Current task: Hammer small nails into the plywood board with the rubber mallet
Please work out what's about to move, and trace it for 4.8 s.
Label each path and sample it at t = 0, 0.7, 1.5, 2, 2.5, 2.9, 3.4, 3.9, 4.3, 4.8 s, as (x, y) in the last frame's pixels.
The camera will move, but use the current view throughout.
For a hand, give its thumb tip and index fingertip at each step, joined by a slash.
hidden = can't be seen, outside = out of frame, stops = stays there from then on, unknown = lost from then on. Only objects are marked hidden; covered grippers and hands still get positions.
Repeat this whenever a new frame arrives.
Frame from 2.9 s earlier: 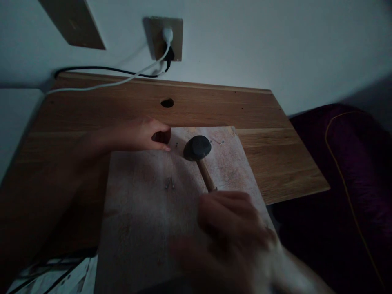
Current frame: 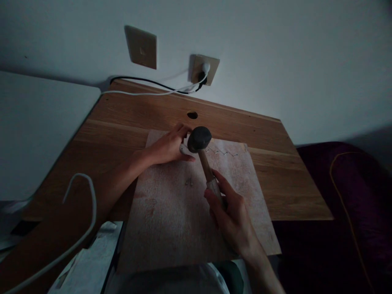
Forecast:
rubber mallet with black head and wooden handle: hidden (223, 193) (224, 193) (223, 191) (223, 192) (223, 192) (223, 193) (223, 193) (223, 191) (203, 176)
small metal nail: (187, 182) (186, 182) (181, 143) (183, 143) stops
left hand: (194, 160)/(195, 136) (188, 186)/(185, 178) (183, 146)/(178, 146) (187, 145)/(183, 145) (185, 145)/(185, 146) (185, 148)/(184, 147) (186, 148)/(180, 145) (185, 149)/(182, 144) (185, 149)/(183, 146) (185, 159)/(187, 136)

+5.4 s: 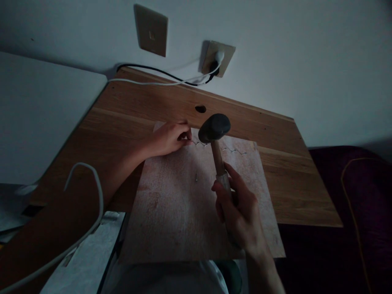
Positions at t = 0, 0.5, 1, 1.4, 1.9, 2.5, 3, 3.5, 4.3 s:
rubber mallet with black head and wooden handle: (220, 171) (229, 182) (236, 189) (236, 189) (236, 190) (236, 190) (236, 190) (226, 182) (206, 178)
small metal nail: (197, 177) (197, 177) (197, 175) (180, 135) (178, 136) (179, 139) (181, 140) (179, 139) hidden
left hand: (190, 142)/(189, 141) (203, 159)/(195, 141) (198, 177)/(197, 179) (182, 138)/(179, 138) (181, 139)/(179, 141) (181, 138)/(181, 140) (182, 143)/(178, 142) stops
right hand: (217, 184)/(219, 165) (226, 194)/(228, 174) (235, 199)/(235, 184) (236, 200)/(236, 183) (235, 200)/(235, 183) (234, 201)/(235, 184) (234, 199)/(236, 184) (222, 197)/(225, 176) (202, 191)/(208, 167)

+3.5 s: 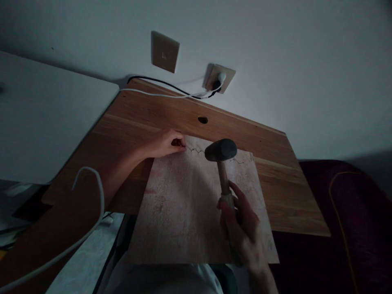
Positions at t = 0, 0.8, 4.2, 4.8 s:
rubber mallet with black head and wooden handle: (225, 189) (208, 184) (241, 205) (241, 205)
left hand: (185, 150)/(182, 150) (185, 153)/(183, 150) (199, 165)/(205, 159) (201, 164)/(206, 161)
right hand: (222, 202)/(225, 183) (206, 196)/(210, 174) (248, 237)/(208, 255) (266, 224)/(259, 222)

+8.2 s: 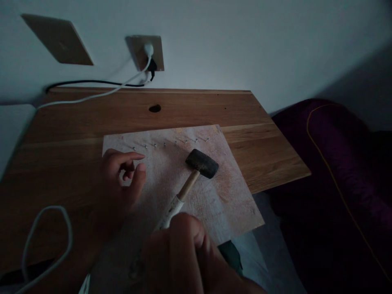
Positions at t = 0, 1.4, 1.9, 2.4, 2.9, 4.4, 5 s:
square plywood board: (173, 191) (173, 191) (175, 194) (240, 157) (263, 148) (250, 153) (202, 178)
left hand: (143, 164)/(144, 159) (155, 192)/(157, 174) (149, 223)/(151, 191) (216, 192)/(218, 169) (236, 171)/(235, 154) (197, 166)/(207, 153) (148, 203)/(147, 184)
right hand: (194, 291)/(188, 279) (215, 179)/(212, 170) (228, 201)/(223, 186) (261, 200)/(264, 180) (276, 200)/(279, 184) unknown

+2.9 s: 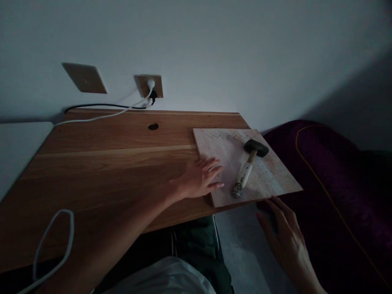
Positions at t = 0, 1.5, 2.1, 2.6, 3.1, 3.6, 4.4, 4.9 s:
square plywood board: (242, 163) (230, 167) (190, 189) (177, 193) (169, 197) stops
left hand: (222, 184)/(222, 169) (186, 179)/(195, 166) (139, 212)/(140, 193) (112, 213)/(127, 202) (123, 188)/(131, 179) (154, 152)/(154, 151) (145, 156)/(153, 151) (146, 155)/(154, 152)

